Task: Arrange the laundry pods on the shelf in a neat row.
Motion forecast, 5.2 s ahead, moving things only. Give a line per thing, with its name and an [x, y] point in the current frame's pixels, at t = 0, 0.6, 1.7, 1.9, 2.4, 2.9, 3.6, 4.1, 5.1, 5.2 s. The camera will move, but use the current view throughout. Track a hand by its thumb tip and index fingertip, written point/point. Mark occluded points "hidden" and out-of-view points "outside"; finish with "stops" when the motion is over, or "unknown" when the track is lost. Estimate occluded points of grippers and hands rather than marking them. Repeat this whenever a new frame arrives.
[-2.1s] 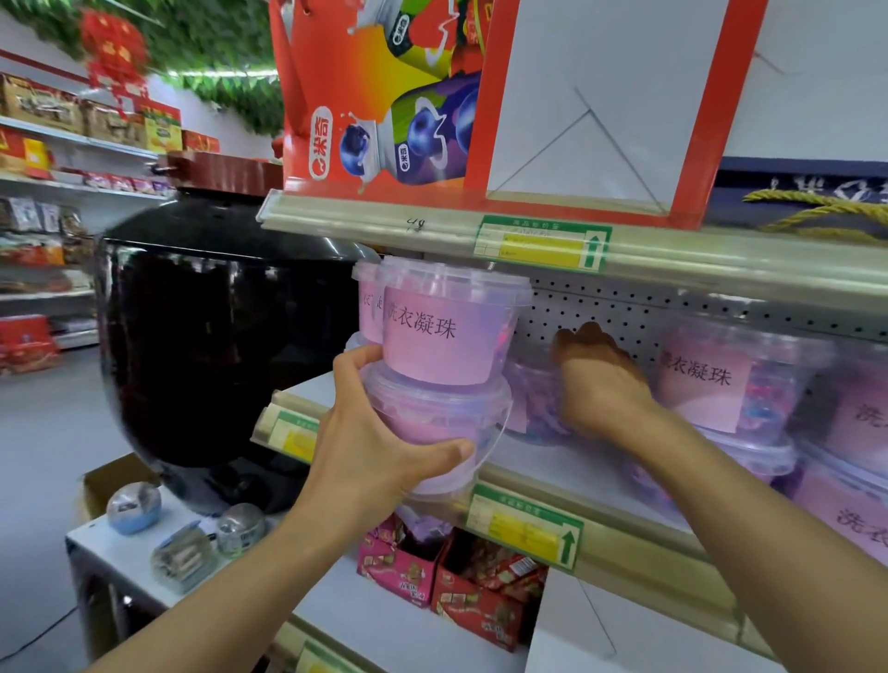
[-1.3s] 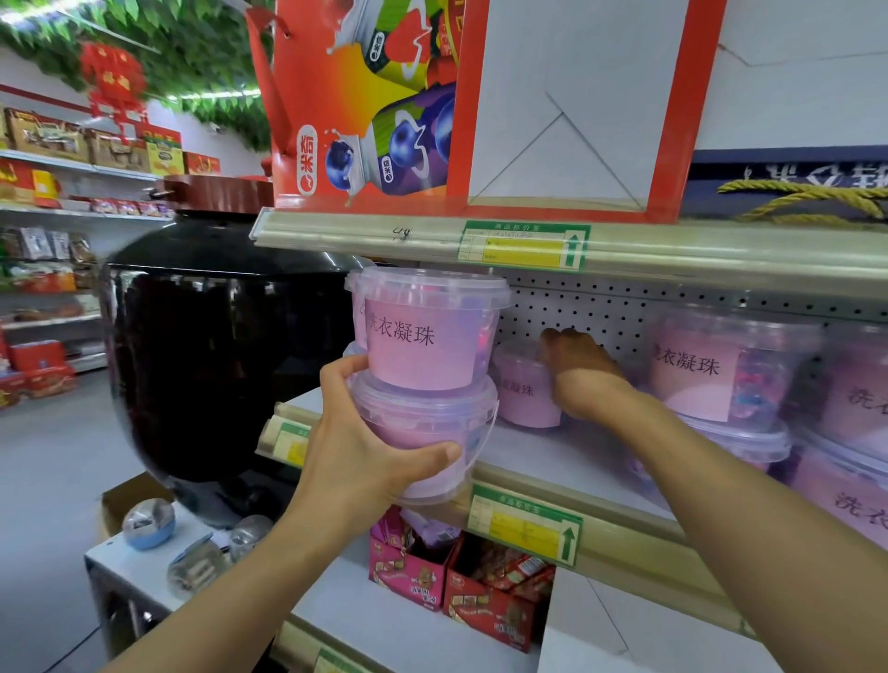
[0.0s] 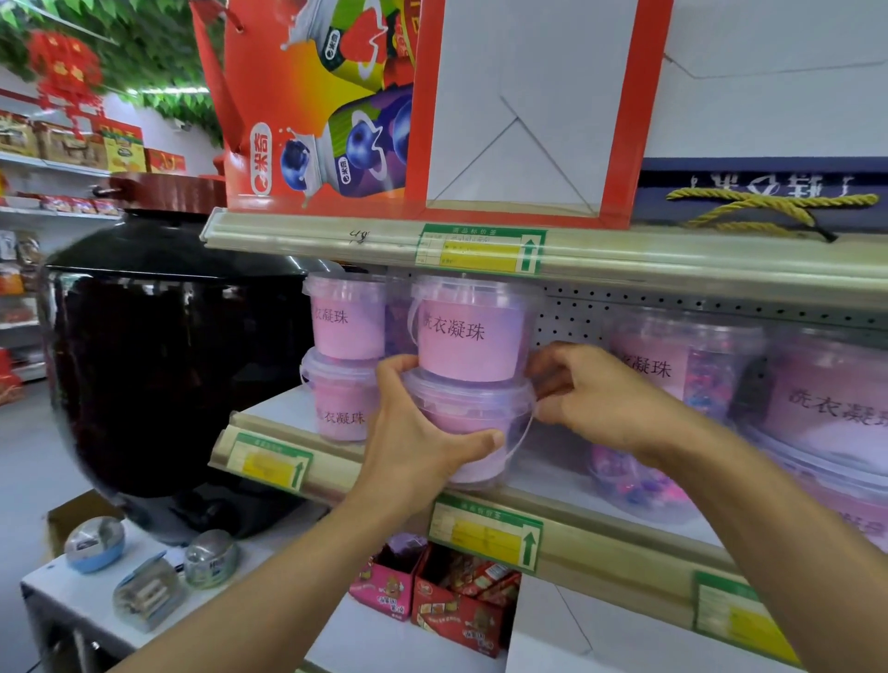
stack of two pink laundry pod tubs: [672, 413] [672, 413] [672, 413] [662, 414] [646, 418] [659, 416] [639, 419] stops
left hand: [499, 432]/[425, 361] [483, 435]/[435, 361] [541, 487]/[543, 411] [582, 489]/[581, 412] [621, 461]/[601, 391] [672, 465]/[623, 416] [669, 479]/[586, 385] [685, 501]/[565, 388] [629, 505]/[573, 387] [624, 501]/[581, 401]
right hand: [529, 418]/[513, 383] [509, 422]/[509, 383] [691, 486]/[697, 424] [695, 492]/[702, 439] [735, 428]/[751, 360] [694, 361]/[724, 325] [678, 353]/[701, 320] [668, 356]/[712, 325] [731, 410]/[769, 378] [688, 468]/[717, 429]

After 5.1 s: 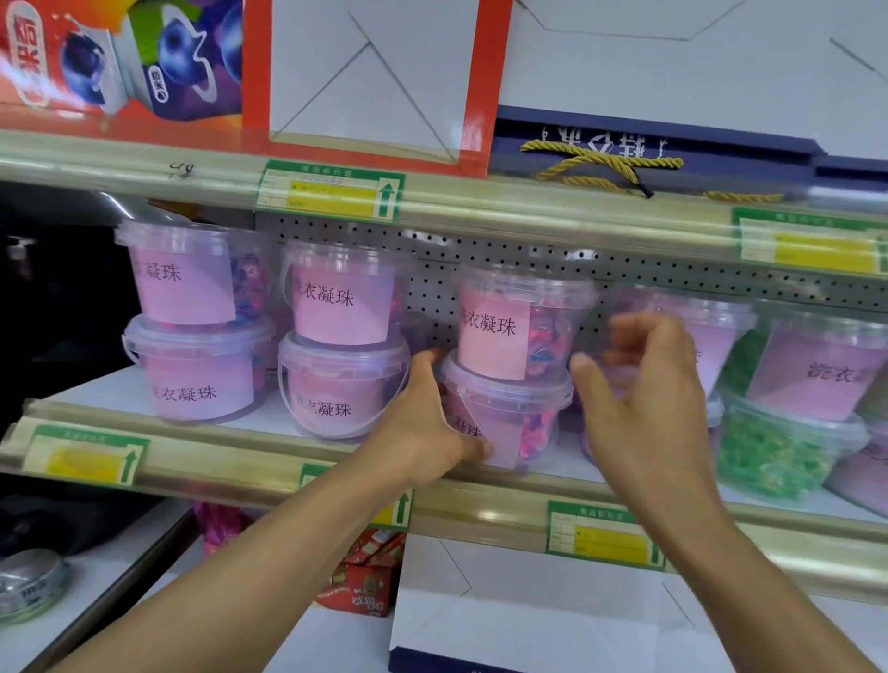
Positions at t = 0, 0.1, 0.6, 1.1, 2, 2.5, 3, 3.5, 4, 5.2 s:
stack of two pink laundry pod tubs: [512, 370] [512, 371] [514, 351] [505, 366] [406, 389] [363, 400] stops
single pink laundry pod tub: hidden hidden hidden hidden [504, 365] [485, 360] [484, 377] [476, 377] [477, 372] [474, 367]
left hand: [495, 452]/[447, 346] [491, 449]/[454, 359] [477, 389]/[450, 331] [474, 429]/[449, 357] [445, 483]/[340, 354] [394, 479]/[296, 372] [397, 486]/[292, 367] [402, 477]/[295, 374] [401, 479]/[291, 370] [397, 494]/[293, 367]
right hand: [574, 354]/[604, 324] [541, 411]/[565, 373] [537, 390]/[540, 363] [544, 416]/[546, 360] [541, 376]/[535, 343] [493, 375]/[490, 327] [470, 356]/[466, 332] [514, 364]/[487, 333] [502, 364]/[492, 339] [514, 351]/[497, 337]

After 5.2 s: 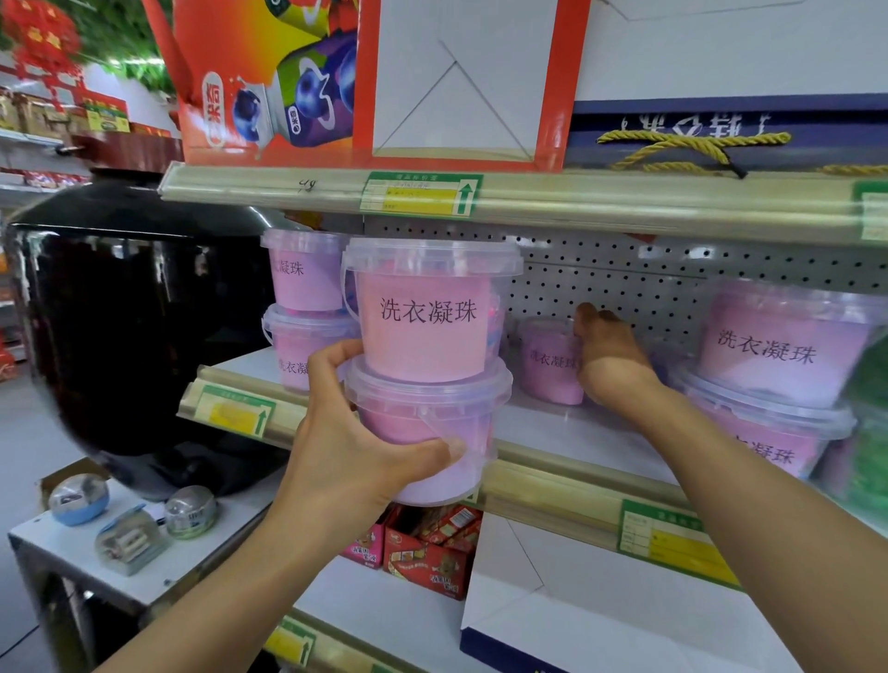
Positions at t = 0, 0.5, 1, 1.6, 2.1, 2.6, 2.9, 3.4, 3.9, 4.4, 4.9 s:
stack of two pink laundry pod tubs: [430, 370] [503, 374] [587, 347] [575, 351] [563, 350] [548, 350] [548, 349] [555, 352] [659, 360] stops
single pink laundry pod tub: [554, 362] [582, 367] hidden hidden hidden hidden hidden hidden hidden hidden hidden
stack of two pink laundry pod tubs: [770, 389] [770, 389] [770, 389] [770, 389] [770, 389] [770, 389] [770, 389] [770, 389] [770, 389] [747, 388] [741, 388]
left hand: [460, 455]/[381, 342] [529, 465]/[448, 348] [613, 419]/[526, 328] [575, 428]/[517, 322] [546, 423]/[514, 322] [540, 426]/[523, 326] [537, 429]/[522, 322] [536, 425]/[520, 322] [592, 455]/[581, 362] [738, 466]/[685, 363] [816, 459]/[700, 363]
right hand: [597, 347]/[579, 334] [617, 335]/[590, 304] [620, 405]/[609, 345] [601, 384]/[612, 342] [594, 382]/[629, 322] [613, 417]/[603, 362] [606, 419]/[606, 355] [605, 420]/[608, 353] [836, 454]/[832, 388] [851, 474]/[832, 417] [817, 445]/[808, 404]

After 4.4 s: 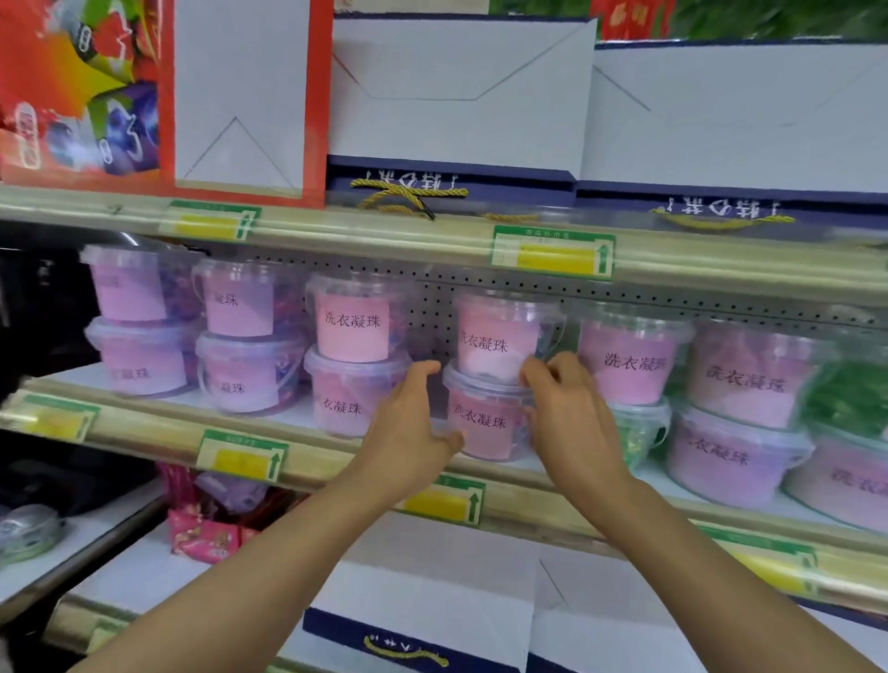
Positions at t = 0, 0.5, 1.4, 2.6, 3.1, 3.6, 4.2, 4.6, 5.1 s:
stack of two pink laundry pod tubs: [497, 375] [491, 374] [425, 382] [402, 388] [404, 385] [452, 375] [472, 374] stops
single pink laundry pod tub: hidden hidden [506, 372] [484, 377] [483, 376] hidden hidden hidden hidden
left hand: [464, 431]/[438, 356] [519, 422]/[457, 356] [452, 446]/[385, 357] [431, 455]/[356, 361] [431, 453]/[359, 360] [479, 433]/[410, 353] [497, 430]/[438, 362] [493, 462]/[451, 362] [620, 455]/[561, 370]
right hand: [549, 433]/[533, 392] [525, 413]/[517, 382] [525, 382]/[516, 363] [484, 365]/[491, 345] [506, 343]/[494, 344] [536, 366]/[501, 356] [521, 416]/[501, 374] [651, 455]/[653, 404] [756, 471]/[740, 437]

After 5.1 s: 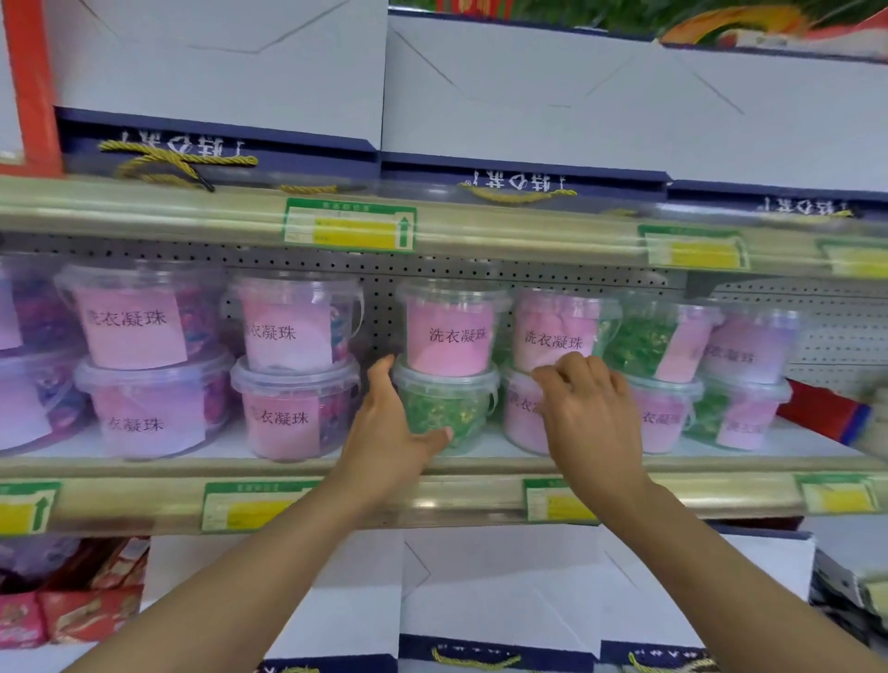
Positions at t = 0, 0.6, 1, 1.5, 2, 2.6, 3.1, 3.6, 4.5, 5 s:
stack of two green laundry pod tubs with pink labels: [448, 368] [471, 370] [490, 369] [488, 368] [486, 368] [486, 367] [488, 368] [488, 368] stops
left hand: [454, 426]/[397, 351] [486, 417]/[434, 363] [482, 427]/[445, 354] [422, 402]/[411, 353] [404, 369]/[416, 346] [396, 349]/[401, 344] [404, 342]/[391, 333] [415, 347]/[391, 333] [437, 428]/[437, 364] [463, 428]/[439, 354]
right hand: [570, 421]/[555, 393] [599, 425]/[587, 396] [588, 418]/[582, 385] [489, 408]/[490, 388] [509, 409]/[503, 391] [505, 413]/[501, 389] [502, 412]/[498, 387] [505, 415]/[497, 386] [513, 412]/[513, 381] [530, 319]/[530, 268]

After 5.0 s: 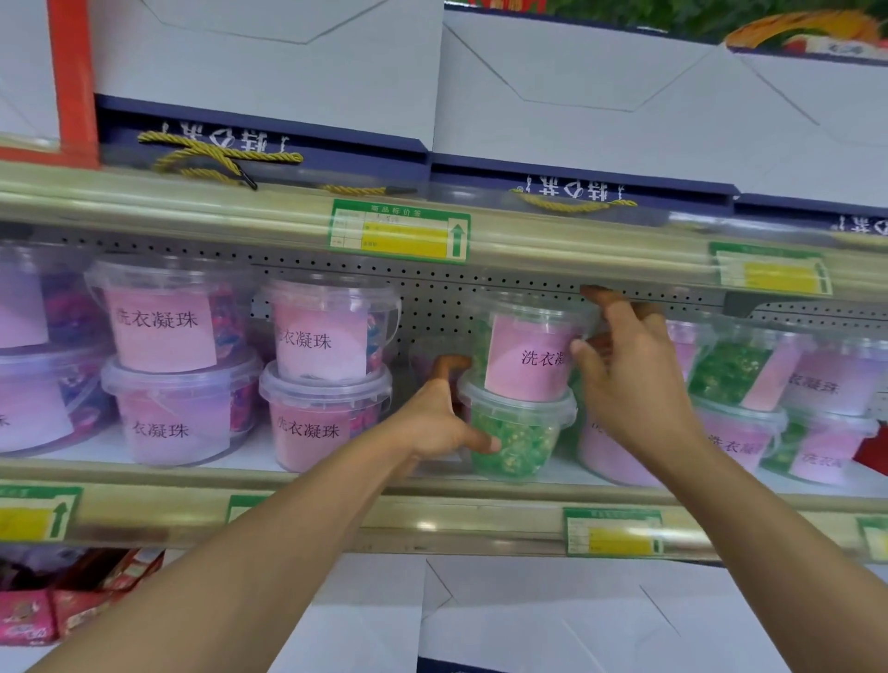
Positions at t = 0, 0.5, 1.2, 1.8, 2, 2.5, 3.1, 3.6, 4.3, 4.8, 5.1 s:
stack of two green laundry pod tubs with pink labels: [522, 389] [521, 388] [498, 390] [475, 387] [475, 387] [479, 386] [468, 382] [472, 385] hidden hidden hidden
stack of two pink-labelled laundry pod tubs: [645, 400] [645, 400] [645, 400] [645, 400] [645, 400] [645, 400] [645, 400] [645, 400] [653, 401] [708, 405] [733, 413]
left hand: [498, 449]/[473, 368] [552, 431]/[472, 375] [522, 452]/[451, 374] [478, 462]/[421, 362] [481, 459]/[432, 374] [445, 464]/[429, 372] [419, 465]/[428, 373] [455, 465]/[432, 372] [589, 450]/[574, 384] [573, 420]/[568, 364] [574, 385]/[577, 359]
right hand: [579, 338]/[581, 282] [545, 332]/[557, 295] [508, 334]/[545, 303] [501, 354]/[525, 297] [513, 336]/[528, 305] [517, 420]/[525, 377] [493, 421]/[501, 374] [509, 424]/[522, 368] [672, 448]/[682, 416] [731, 449]/[746, 421] [747, 462]/[771, 433]

